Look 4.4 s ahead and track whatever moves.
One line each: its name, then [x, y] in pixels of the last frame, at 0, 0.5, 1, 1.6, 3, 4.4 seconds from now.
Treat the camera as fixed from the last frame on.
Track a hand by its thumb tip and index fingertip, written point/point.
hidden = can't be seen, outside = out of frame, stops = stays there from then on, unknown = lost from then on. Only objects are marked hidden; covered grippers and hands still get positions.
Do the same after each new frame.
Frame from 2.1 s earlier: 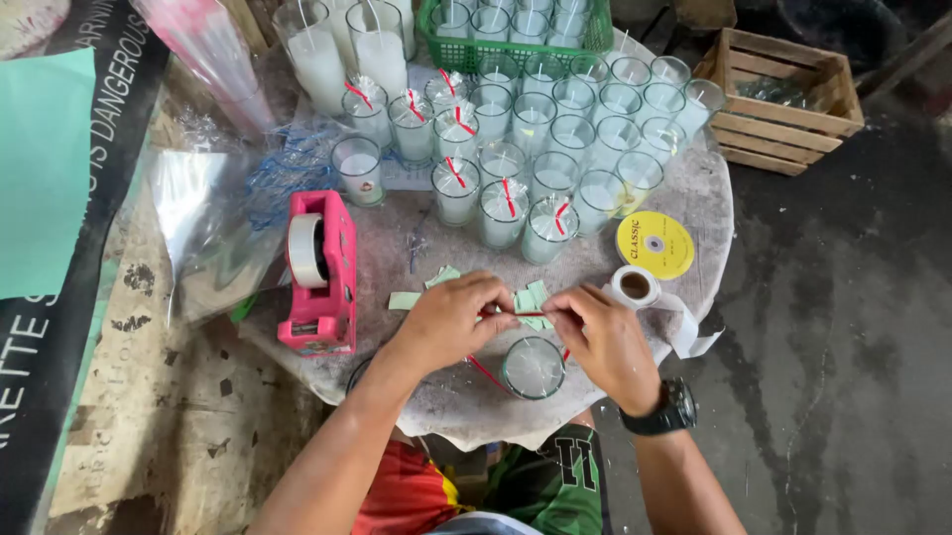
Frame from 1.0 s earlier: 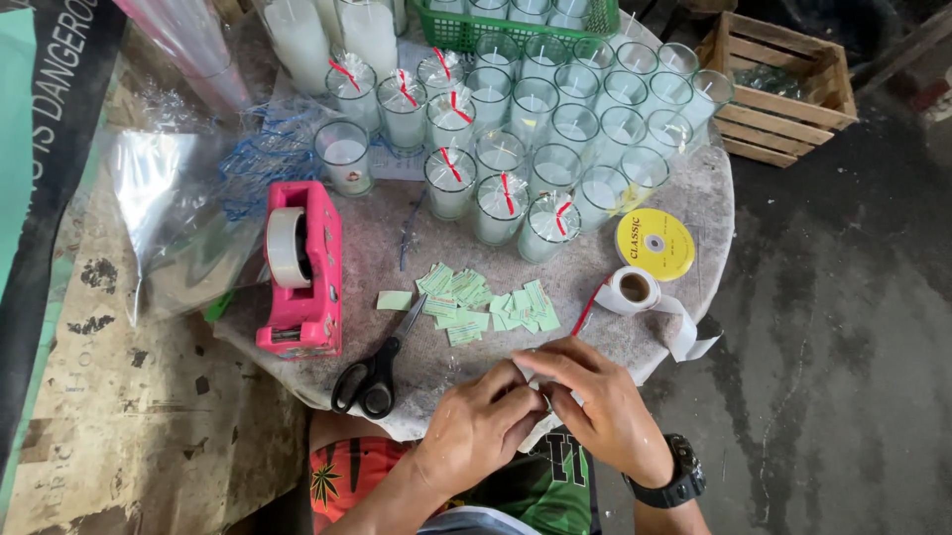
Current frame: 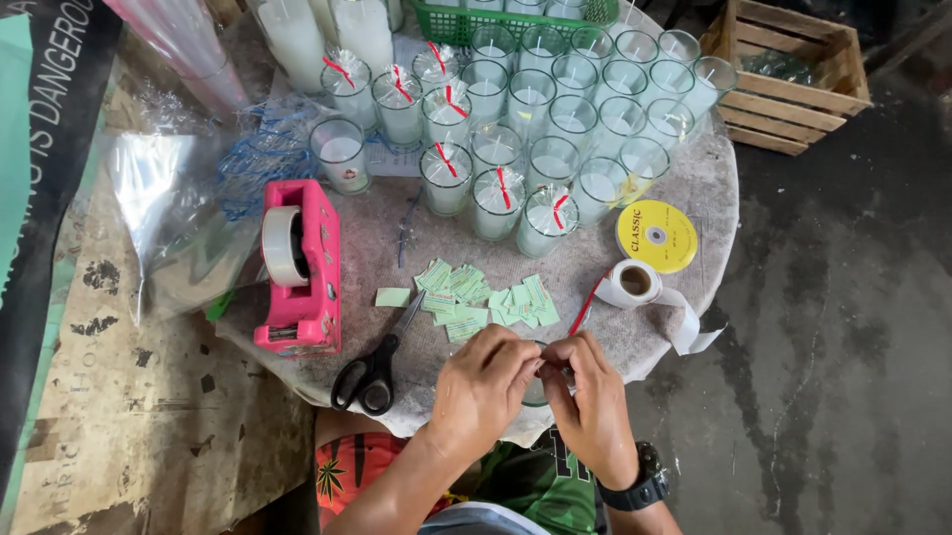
glass candle in clear wrap: [537, 377] [530, 375] [524, 372] [516, 366] [513, 341] [513, 341]
black-handled scissors: [378, 360] [378, 360] [378, 360] [378, 360] [382, 353] [504, 429]
long red ribbon: [582, 314] [576, 323] [569, 329] [533, 362] [501, 403] [539, 378]
left hand: [539, 357]/[533, 354] [519, 361]/[517, 367] [515, 383]/[498, 386] [507, 405]/[492, 411] [366, 396]/[358, 348] [500, 494]/[504, 449]
right hand: [553, 371]/[548, 369] [552, 370]/[546, 373] [546, 368]/[545, 377] [524, 378]/[535, 348] [514, 374]/[536, 303] [563, 359]/[555, 360]

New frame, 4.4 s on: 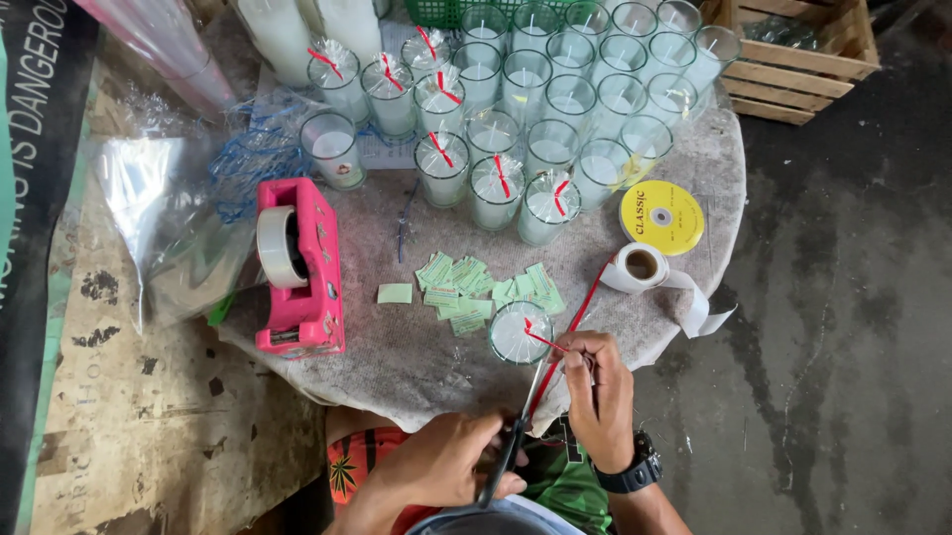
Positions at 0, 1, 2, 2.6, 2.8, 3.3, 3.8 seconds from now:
glass candle in clear wrap: [521, 333] [521, 333] [521, 333] [401, 204] [382, 158] [390, 153] [399, 149]
glass candle in clear wrap: [333, 150] [333, 150] [333, 150] [333, 150] [333, 150] [324, 150] [417, 224]
black-handled scissors: [518, 428] [433, 333] [434, 310] [402, 362] [400, 365] [384, 370] [398, 337]
long red ribbon: [550, 372] [584, 355] stops
left hand: [515, 490]/[518, 445] [391, 354]/[421, 308] [404, 348]/[416, 302] [430, 365]/[391, 326] [428, 367]/[388, 332] [417, 370]/[379, 334] [405, 363]/[380, 330]
right hand: [574, 352]/[566, 353] [546, 313]/[542, 314] [561, 372]/[561, 337] [404, 230]/[374, 159] [376, 174]/[363, 119] [336, 154]/[341, 155] [444, 208]/[453, 200]

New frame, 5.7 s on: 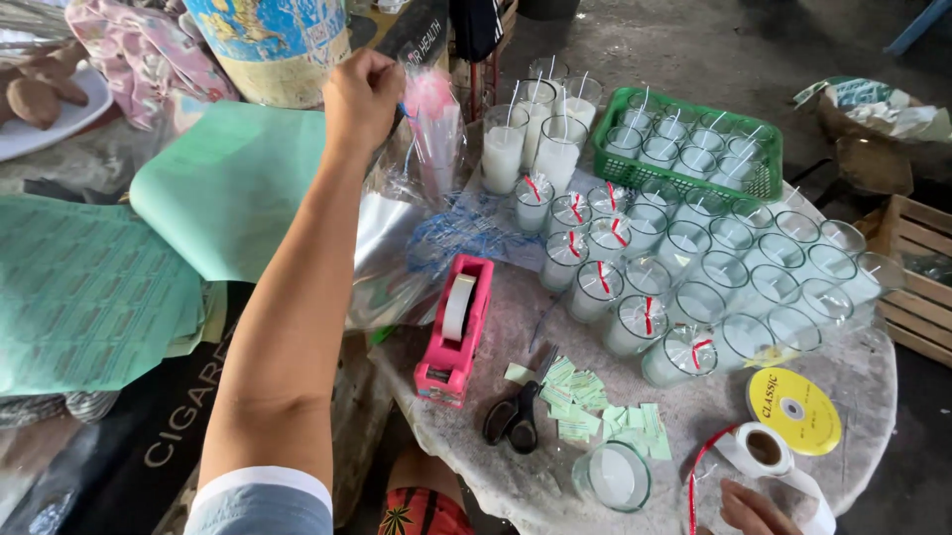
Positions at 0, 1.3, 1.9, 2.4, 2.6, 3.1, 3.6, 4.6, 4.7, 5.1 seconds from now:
thin blue tie strip: [402, 110] [527, 375] [580, 443] [525, 408] [579, 447] [585, 451] hidden hidden hidden hidden
left hand: [395, 74]/[394, 81] [494, 345]/[505, 361] [584, 469]/[612, 438] [525, 430]/[533, 385] [564, 486]/[613, 464] [564, 448]/[579, 445] [594, 513]/[608, 442] [603, 469]/[597, 465] [604, 469]/[599, 466] [612, 496]/[606, 461]
right hand: [701, 534]/[718, 496] [596, 525]/[680, 461] [605, 509]/[653, 436] [605, 532]/[641, 440] [637, 531]/[666, 445] [679, 501]/[656, 500] outside/[648, 429] [635, 490]/[634, 457] [620, 493]/[624, 450] [611, 475]/[613, 474]

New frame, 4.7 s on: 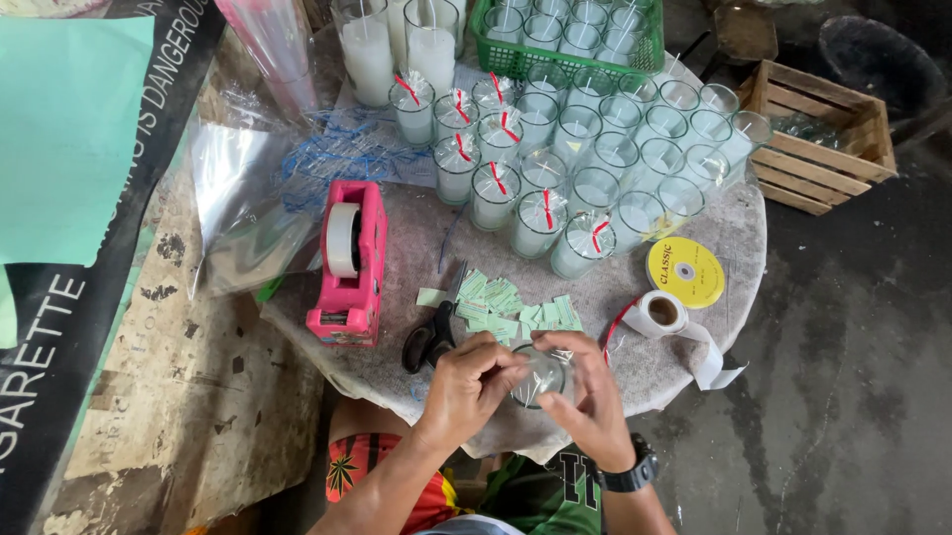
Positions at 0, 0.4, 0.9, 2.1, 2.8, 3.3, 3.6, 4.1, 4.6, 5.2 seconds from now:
thin blue tie strip: hidden hidden hidden hidden hidden hidden hidden [506, 374] [518, 376] [484, 360]
left hand: [526, 367]/[521, 366] [537, 390]/[528, 359] [535, 375]/[528, 368] [533, 372]/[541, 370] [522, 376]/[517, 375] [529, 380]/[522, 378] [516, 389]/[527, 380] [524, 377]/[516, 370] [530, 376]/[517, 371] [472, 346]/[479, 356]
right hand: [542, 386]/[542, 344] [533, 371]/[534, 370] [546, 377]/[542, 375] [557, 389]/[553, 365] [549, 386]/[543, 381] [546, 393]/[539, 367] [541, 389]/[534, 364] [536, 387]/[529, 365] [535, 388]/[532, 363] [543, 382]/[531, 374]

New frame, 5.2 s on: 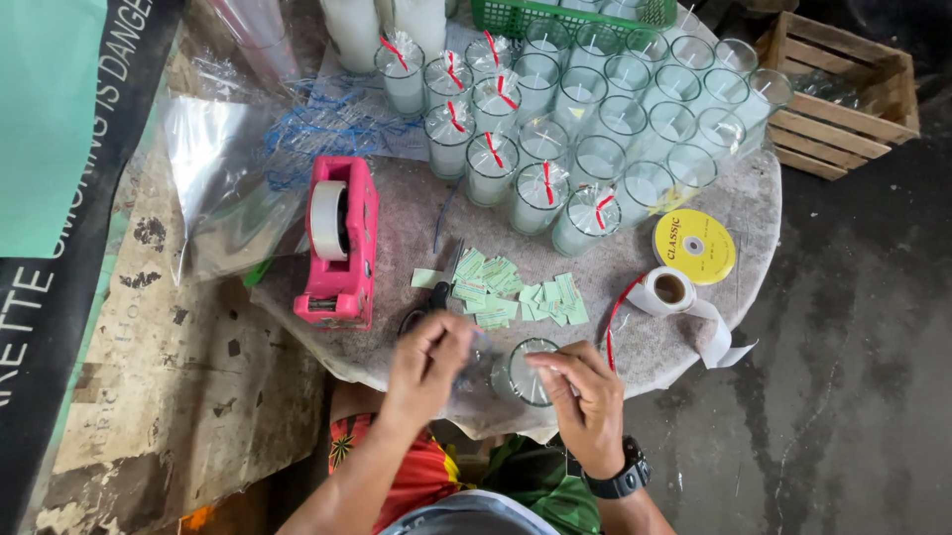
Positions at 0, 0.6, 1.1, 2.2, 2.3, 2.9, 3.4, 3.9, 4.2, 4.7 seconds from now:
glass candle in clear wrap: [530, 372] [522, 393] [525, 375] [537, 401] [559, 347] [525, 328] [530, 342] [505, 361] [522, 356] [508, 359]
thin blue tie strip: [479, 345] hidden hidden hidden hidden [562, 392] [524, 357] [488, 354] [494, 363] [505, 376]
left hand: [465, 331]/[473, 341] [566, 328]/[570, 325] [530, 326]/[512, 329] [520, 351]/[504, 359] [542, 381]/[522, 384] [548, 397]/[542, 414] [483, 364]/[488, 390] [455, 323]/[449, 358] [487, 392]/[476, 414] [501, 436]/[498, 436]
right hand: [541, 367]/[528, 359] [521, 377]/[508, 370] [537, 366]/[523, 362] [605, 374]/[596, 384] [606, 347]/[598, 350] [576, 324]/[567, 335] [547, 340]/[540, 338] [516, 351]/[512, 359] [539, 351]/[532, 356] [521, 353]/[520, 339]

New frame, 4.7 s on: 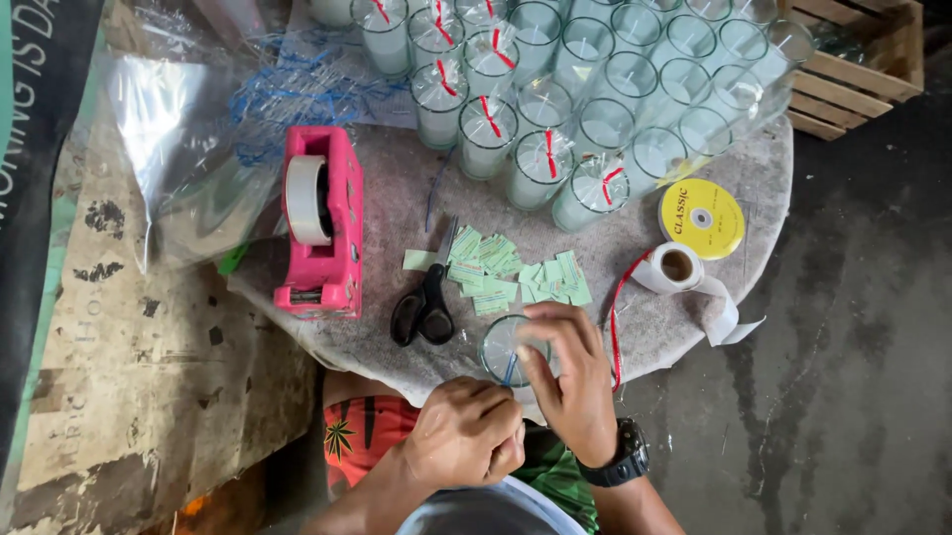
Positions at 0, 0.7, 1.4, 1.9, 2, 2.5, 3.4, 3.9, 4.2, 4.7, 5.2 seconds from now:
thin blue tie strip: [510, 367] [517, 335] [494, 370] [523, 344] [510, 329] [498, 296] [524, 362] [543, 371] [521, 356] [533, 373] [529, 359]
left hand: [507, 429]/[503, 429] [427, 304]/[407, 261] [501, 358]/[502, 355] [517, 330]/[510, 327] [516, 324]/[502, 317] [511, 339]/[505, 346] [503, 326]/[481, 325] [495, 318]/[469, 320] [507, 331]/[481, 327] [505, 307]/[476, 305] [501, 337]/[494, 326]
right hand: [528, 343]/[527, 328] [517, 347]/[517, 352] [524, 339]/[513, 338] [536, 338]/[525, 338] [535, 339]/[527, 338] [534, 338]/[524, 334] [561, 408]/[561, 414] [584, 414]/[572, 422] [611, 427]/[585, 438] [583, 450]/[559, 458] [691, 388]/[687, 372]

